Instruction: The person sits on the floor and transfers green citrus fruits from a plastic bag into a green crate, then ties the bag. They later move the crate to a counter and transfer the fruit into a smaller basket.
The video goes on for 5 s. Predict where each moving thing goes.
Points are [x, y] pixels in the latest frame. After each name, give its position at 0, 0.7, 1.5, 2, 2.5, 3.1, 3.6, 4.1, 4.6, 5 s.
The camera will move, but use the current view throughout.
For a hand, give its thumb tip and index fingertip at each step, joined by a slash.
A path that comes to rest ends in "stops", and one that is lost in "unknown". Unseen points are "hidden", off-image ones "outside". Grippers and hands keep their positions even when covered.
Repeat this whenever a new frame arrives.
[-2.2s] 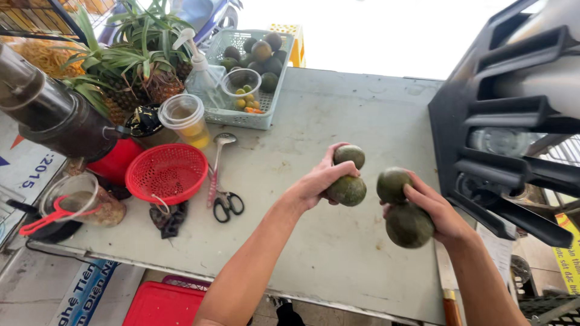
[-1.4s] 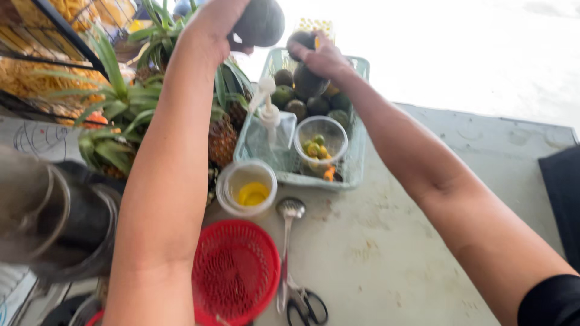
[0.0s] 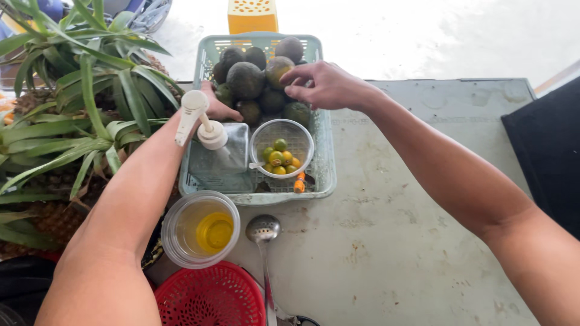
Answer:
pair of green citrus fruits: hidden hidden hidden outside outside outside outside outside [412, 214] [250, 43]
pair of green citrus fruits: hidden hidden outside outside outside outside outside outside [496, 211] [318, 82]
left hand: [239, 116]/[206, 84] [487, 66]/[508, 49] outside outside outside outside outside outside [428, 180]/[423, 175] outside/[260, 29]
right hand: [289, 91]/[283, 81] outside/[566, 232] outside outside outside outside outside outside [496, 184]/[464, 145] [300, 83]/[298, 56]

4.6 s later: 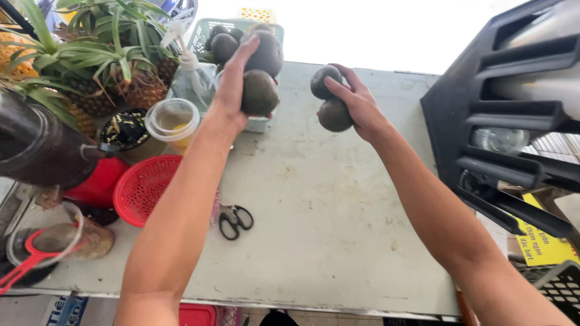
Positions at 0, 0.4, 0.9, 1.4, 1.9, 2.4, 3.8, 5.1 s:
pair of green citrus fruits: [261, 74] outside outside [215, 10] [212, 12] hidden hidden hidden
pair of green citrus fruits: [332, 100] [264, 32] [257, 58] [256, 52] [250, 54] stops
pair of green citrus fruits: hidden hidden hidden hidden hidden hidden outside [494, 321]
left hand: [254, 36]/[276, 58] outside outside [232, 24]/[210, 11] [224, 24]/[213, 21] outside outside/[505, 319] outside/[501, 304]
right hand: [332, 81]/[331, 67] [252, 32]/[255, 13] [248, 71]/[253, 57] [251, 61]/[252, 57] [266, 49]/[263, 44] [316, 50]/[312, 43] outside outside

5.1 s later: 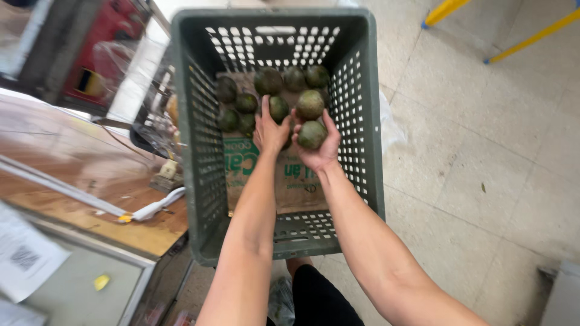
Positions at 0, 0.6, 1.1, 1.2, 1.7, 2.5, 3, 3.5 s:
pair of green citrus fruits: [311, 120] hidden hidden hidden hidden outside hidden hidden

